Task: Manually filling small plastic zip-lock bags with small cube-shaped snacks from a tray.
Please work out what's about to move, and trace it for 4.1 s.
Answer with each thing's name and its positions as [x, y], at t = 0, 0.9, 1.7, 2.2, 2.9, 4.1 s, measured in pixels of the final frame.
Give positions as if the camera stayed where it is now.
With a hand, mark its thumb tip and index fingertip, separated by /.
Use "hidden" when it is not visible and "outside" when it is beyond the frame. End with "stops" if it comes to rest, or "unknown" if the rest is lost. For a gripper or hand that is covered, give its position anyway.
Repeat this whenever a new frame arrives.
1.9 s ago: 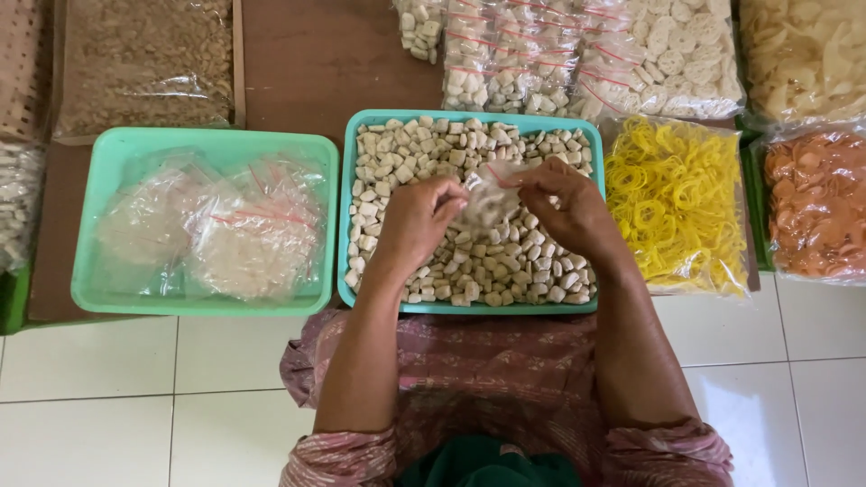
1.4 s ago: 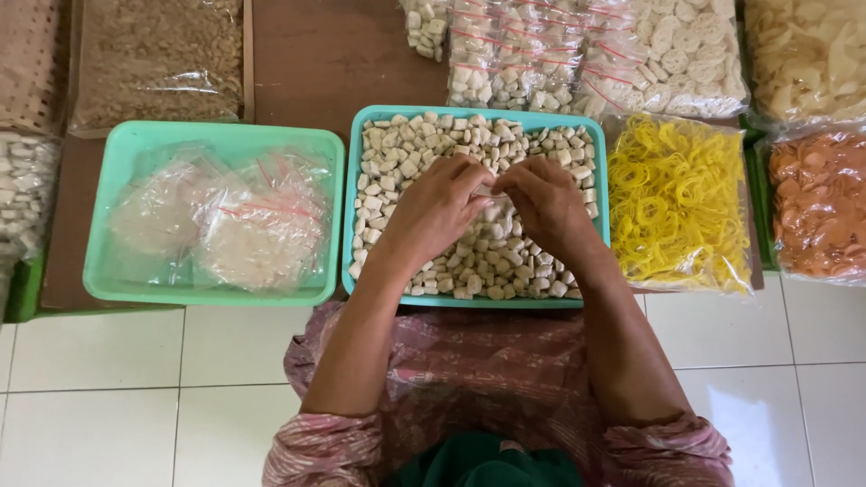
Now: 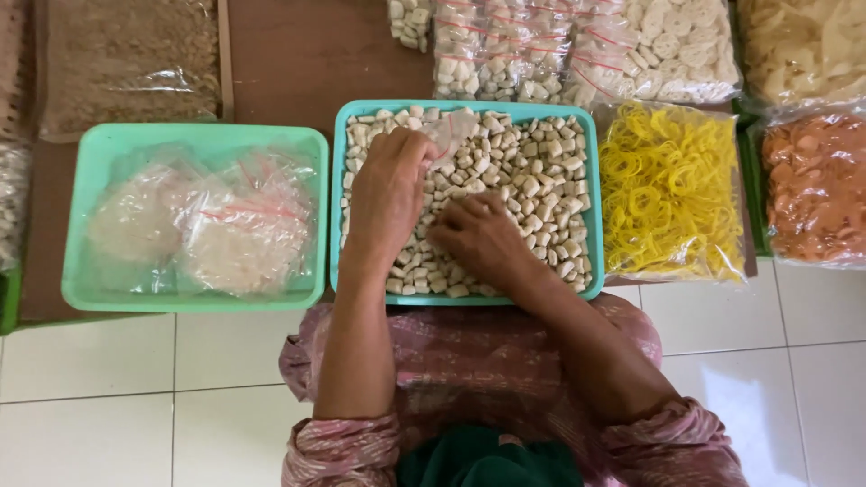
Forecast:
small clear zip-lock bag: [448, 135] [466, 172] [441, 148] [473, 170] [438, 149] [467, 173]
left hand: [423, 158]/[427, 161] [446, 183]/[461, 183] [430, 167]/[440, 160] [446, 182]/[455, 182] [415, 155]/[428, 159] [442, 180]/[454, 181]
right hand: [438, 237]/[439, 237] [478, 166]/[470, 150] [479, 221]/[474, 199] [489, 166]/[479, 142] [431, 217]/[426, 199] [480, 176]/[479, 142]

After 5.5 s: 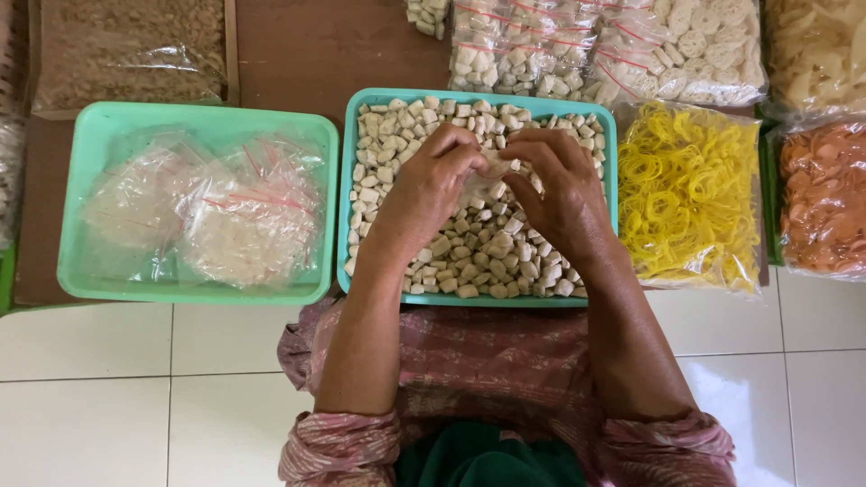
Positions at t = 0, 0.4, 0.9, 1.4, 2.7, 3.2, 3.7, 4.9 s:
small clear zip-lock bag: [484, 179] [487, 182] [494, 180] [496, 178] [465, 144] [443, 127] [472, 153] [495, 185]
left hand: [471, 169]/[474, 173] [485, 168]/[486, 169] [504, 202]/[487, 174] [509, 215]/[498, 194] [458, 148]/[469, 137] [454, 139]/[447, 130] [476, 164]/[473, 153] [496, 200]/[491, 186]
right hand: [507, 175]/[501, 152] [503, 192]/[503, 181] [509, 184]/[513, 176] [507, 191]/[512, 185] [540, 161]/[540, 114] [437, 229]/[448, 220] [534, 139]/[544, 125] [527, 179]/[520, 166]

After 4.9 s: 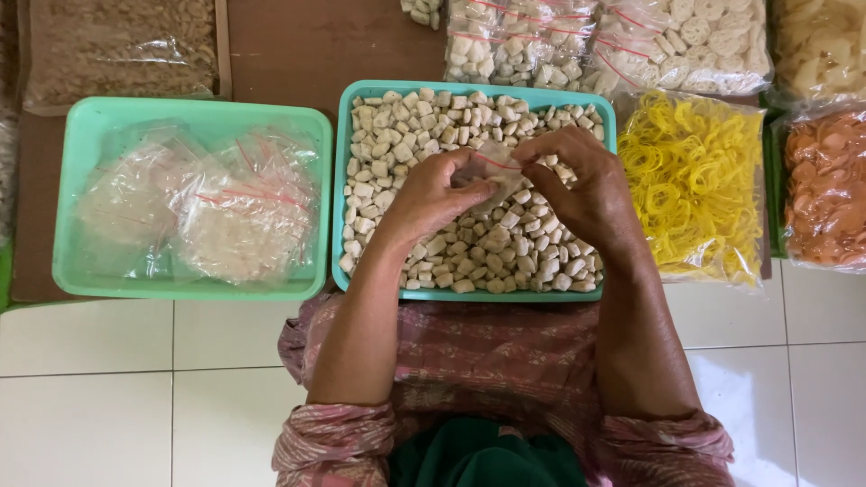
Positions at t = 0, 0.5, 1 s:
left hand: [495, 191]/[491, 176] [495, 178]/[500, 168] [492, 158]/[504, 152]
right hand: [527, 169]/[520, 156] [518, 172]/[513, 165] [513, 168]/[498, 163]

